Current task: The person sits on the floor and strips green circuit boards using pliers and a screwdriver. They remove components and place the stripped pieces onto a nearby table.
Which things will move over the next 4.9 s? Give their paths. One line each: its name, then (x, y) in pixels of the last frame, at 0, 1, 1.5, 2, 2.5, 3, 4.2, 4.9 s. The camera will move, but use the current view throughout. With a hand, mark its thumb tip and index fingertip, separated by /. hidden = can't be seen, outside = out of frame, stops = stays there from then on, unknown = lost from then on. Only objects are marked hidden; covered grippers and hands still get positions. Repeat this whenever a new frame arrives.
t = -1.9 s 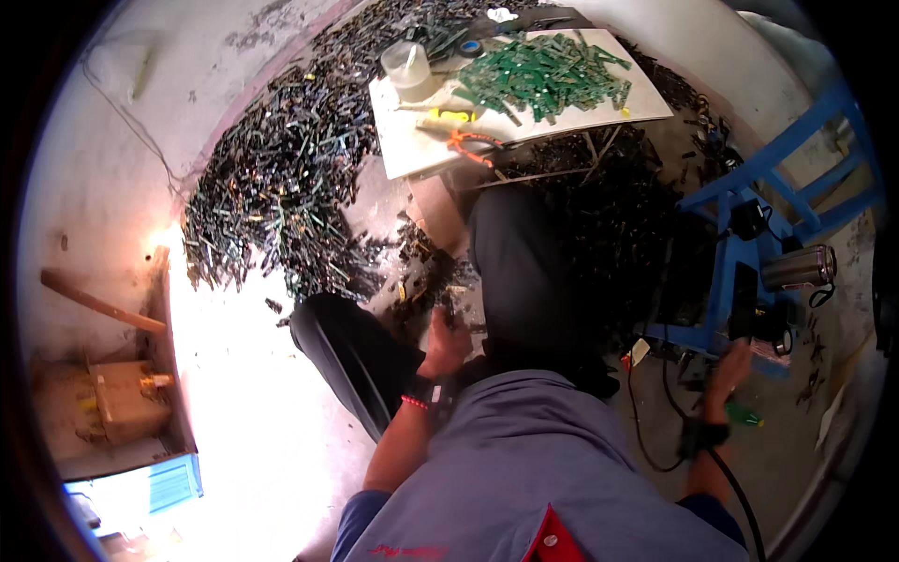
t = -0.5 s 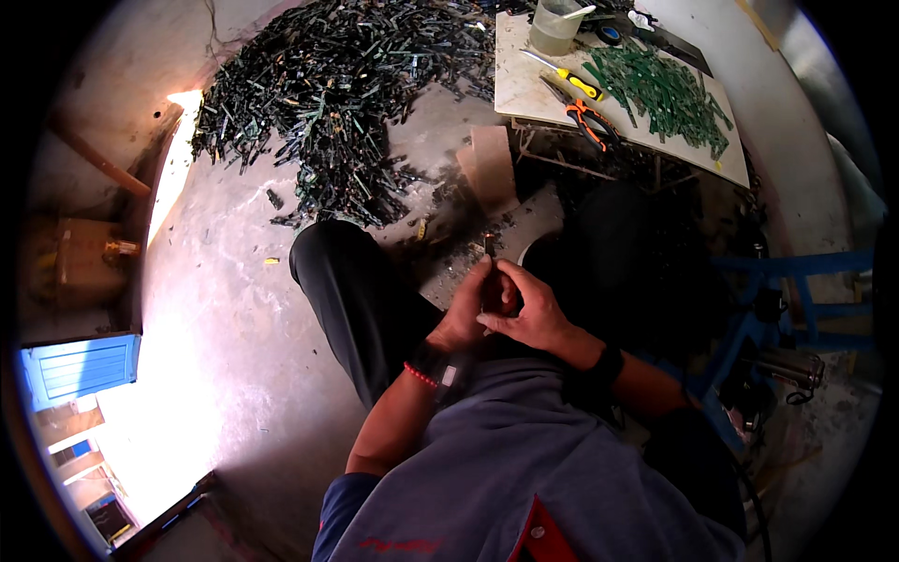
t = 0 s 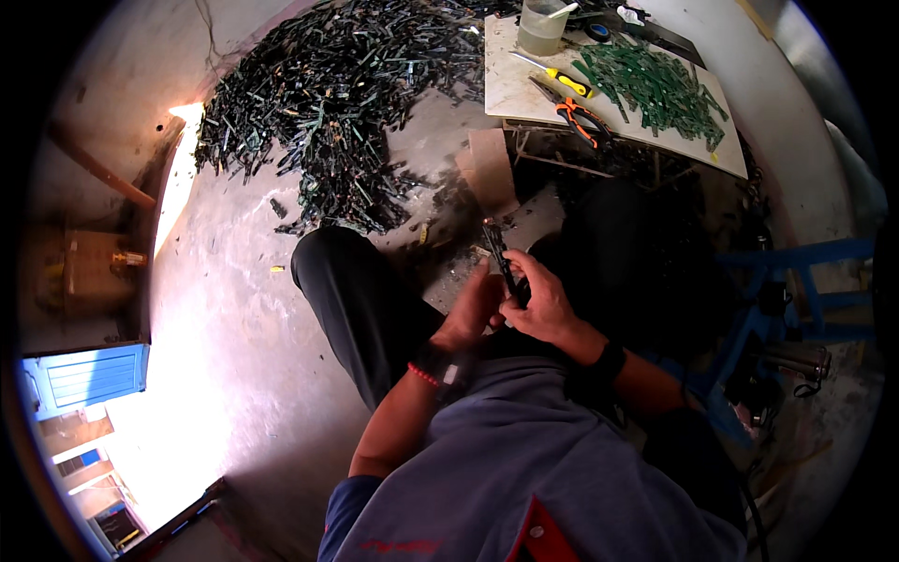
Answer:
narrow green circuit board: (501, 261) (507, 283) (503, 270) (504, 278) (495, 264) stops
left hand: (481, 258)/(506, 292) (470, 261)/(482, 290) (464, 259)/(480, 284) (466, 260)/(490, 286) (474, 269)/(485, 291) stops
right hand: (513, 295)/(509, 253) (535, 297)/(517, 271) (537, 260)/(527, 261) (527, 253)/(533, 271) (518, 241)/(511, 254) (517, 247)/(510, 257) (516, 249)/(501, 248) (506, 247)/(497, 247)

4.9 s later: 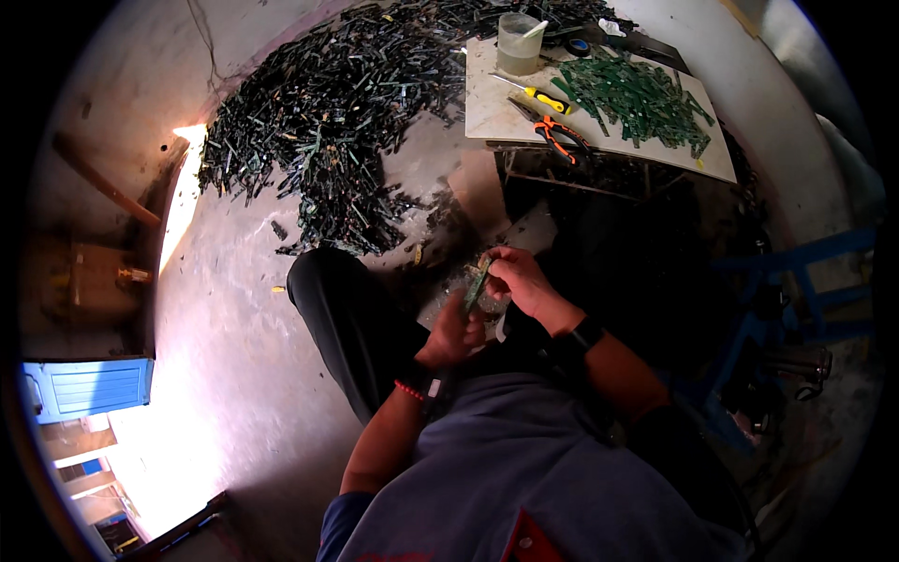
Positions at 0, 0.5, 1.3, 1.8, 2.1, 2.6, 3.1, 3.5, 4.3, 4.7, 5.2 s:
yellow and black screwdriver: (534, 93) (534, 93) (534, 93) (534, 93) (534, 93) (534, 93) (534, 94) (551, 135) (561, 269) stops
left hand: (463, 286)/(472, 315) (455, 289)/(463, 310) (463, 289)/(473, 305) (453, 281)/(461, 297) (456, 284)/(462, 298) (463, 284)/(466, 299) (454, 287)/(459, 303) (452, 287)/(458, 301) (463, 286)/(464, 301) stops
right hand: (492, 264)/(483, 265) (485, 277)/(483, 273) (498, 283)/(495, 275) (502, 278)/(499, 272) (507, 273)/(501, 270) (590, 157)/(604, 149) (560, 108)/(561, 96) (579, 154)/(572, 138) (583, 268)/(578, 259) stops

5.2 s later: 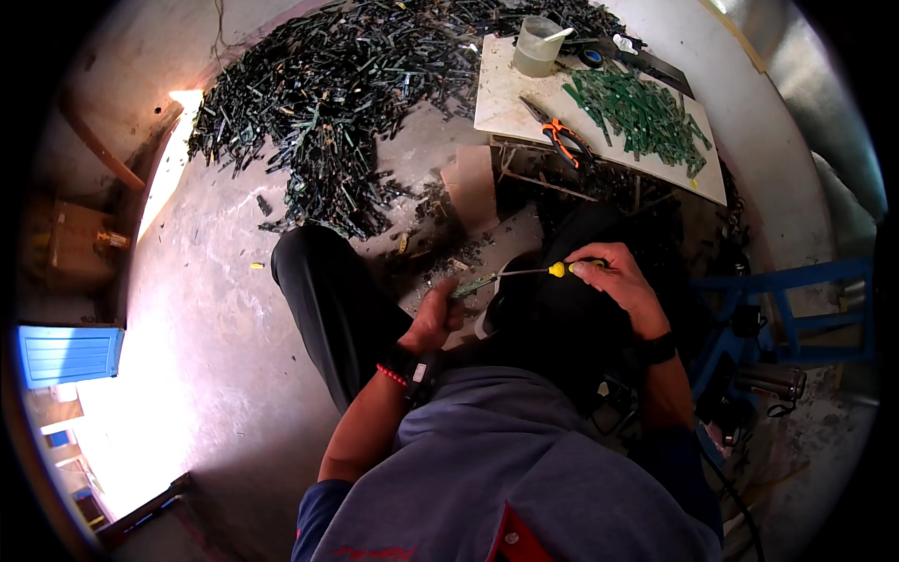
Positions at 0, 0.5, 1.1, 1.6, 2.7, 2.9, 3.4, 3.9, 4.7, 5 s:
narrow green circuit board: (471, 287) (477, 297) (473, 297) (468, 304) (449, 303) (449, 301) (449, 302) (453, 304) stops
yellow and black screwdriver: (556, 270) (541, 281) (530, 291) (527, 316) (489, 341) (491, 340) (485, 337) (481, 337) (518, 334) (504, 327)
left hand: (455, 278)/(455, 295) (458, 283)/(457, 301) (454, 284)/(451, 300) (444, 278)/(449, 299) (429, 265)/(436, 283) (422, 265)/(433, 283) (421, 264)/(431, 281) (426, 266)/(441, 279) (441, 267)/(447, 284) (446, 269)/(447, 285)
right hand: (576, 267)/(569, 264) (559, 280)/(555, 274) (554, 284)/(543, 287) (551, 311)/(535, 312) (506, 344)/(499, 338) (510, 341)/(501, 337) (499, 344)/(497, 333) (499, 340)/(495, 333) (543, 331)/(532, 329) (526, 324)/(515, 323)

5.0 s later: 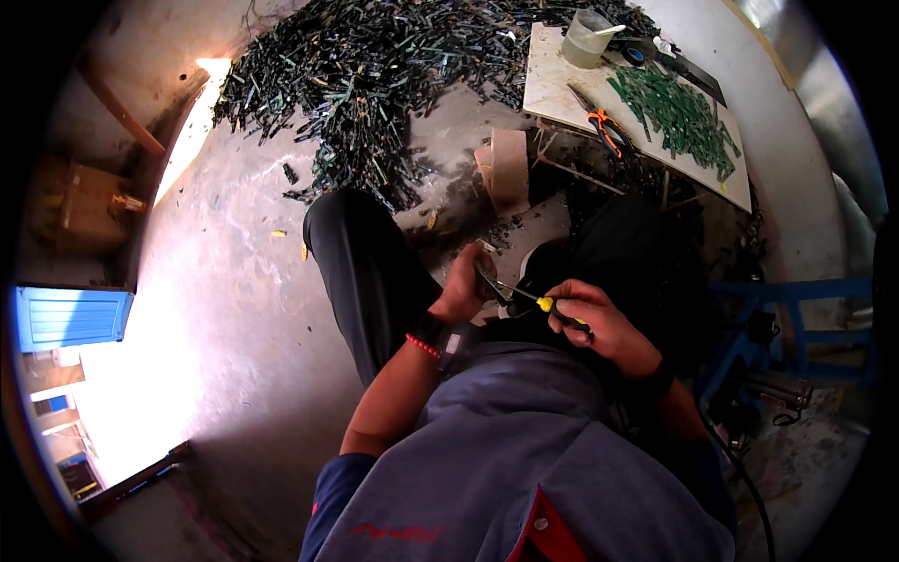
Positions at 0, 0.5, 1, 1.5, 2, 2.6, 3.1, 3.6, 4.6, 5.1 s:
yellow and black screwdriver: (545, 303) (529, 295) (519, 298) (512, 295) (532, 292) (539, 282) (529, 289) (519, 300) (515, 283) (515, 278)
left hand: (482, 245)/(482, 262) (478, 242)/(481, 261) (466, 229)/(483, 260) (460, 231)/(482, 262) (464, 233)/(482, 270) (473, 234)/(485, 274) (469, 233)/(482, 272) (470, 233)/(488, 270) (470, 231)/(485, 268) (482, 233)/(490, 264)
right hand: (562, 304)/(550, 303) (543, 298)/(534, 295) (526, 313)/(527, 292) (519, 310)/(521, 292) (541, 303)/(539, 291) (551, 284)/(544, 282) (535, 295)/(536, 285) (527, 302)/(521, 300) (517, 293)/(513, 285) (522, 284)/(518, 277)

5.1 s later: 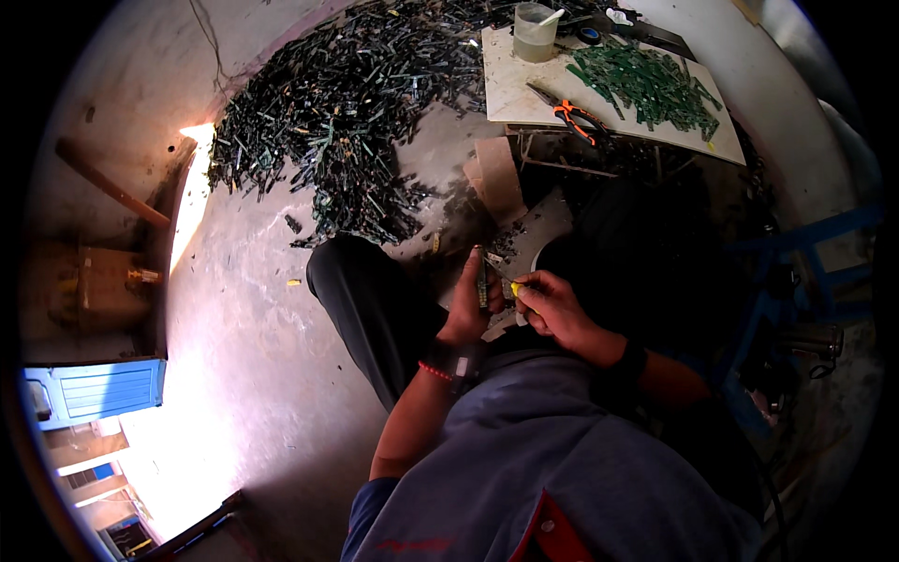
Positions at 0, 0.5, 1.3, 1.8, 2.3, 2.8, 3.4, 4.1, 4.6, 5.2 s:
yellow and black screwdriver: (515, 288) (511, 285) (508, 295) (504, 287) (500, 293) (506, 286) (504, 291) (501, 304) (512, 284) (511, 293)
right hand: (522, 292)/(519, 286) (515, 290)/(513, 281) (516, 292)/(507, 293) (510, 288)/(511, 278) (510, 292)/(501, 290) (507, 293)/(505, 279) (513, 290)/(506, 287) (507, 308)/(494, 294) (520, 292)/(508, 276) (519, 300)/(504, 286)

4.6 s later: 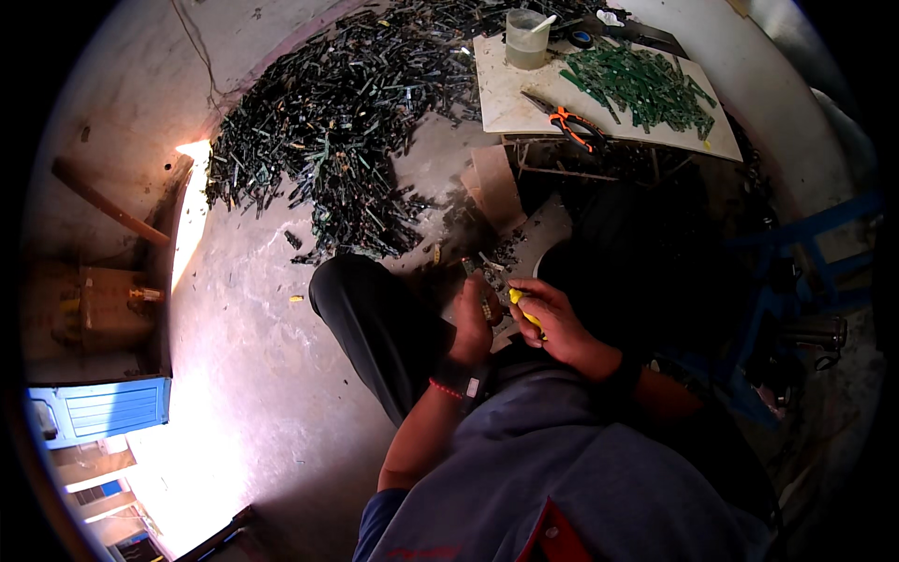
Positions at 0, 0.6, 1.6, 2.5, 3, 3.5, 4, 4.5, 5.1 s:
narrow green circuit board: (478, 288) (482, 291) (477, 276) (501, 307) (484, 299) (472, 305) (494, 290) (493, 293) (496, 298)
yellow and black screwdriver: (515, 295) (515, 305) (504, 287) (576, 248) (600, 111) (563, 97) stops
left hand: (475, 273)/(487, 295) (479, 276)/(490, 296) (475, 261)/(491, 284) (498, 276)/(501, 312) (480, 279)/(488, 306) (469, 284)/(477, 309) (490, 283)/(500, 287) (493, 290)/(505, 286) (491, 281)/(503, 297)
right hand: (523, 303)/(511, 287) (523, 310)/(507, 297) (512, 305)/(503, 283) (591, 250)/(571, 247) (609, 128)/(602, 107) (565, 110)/(564, 91) (508, 287)/(500, 259) (495, 310)/(485, 267) (500, 288)/(496, 277)

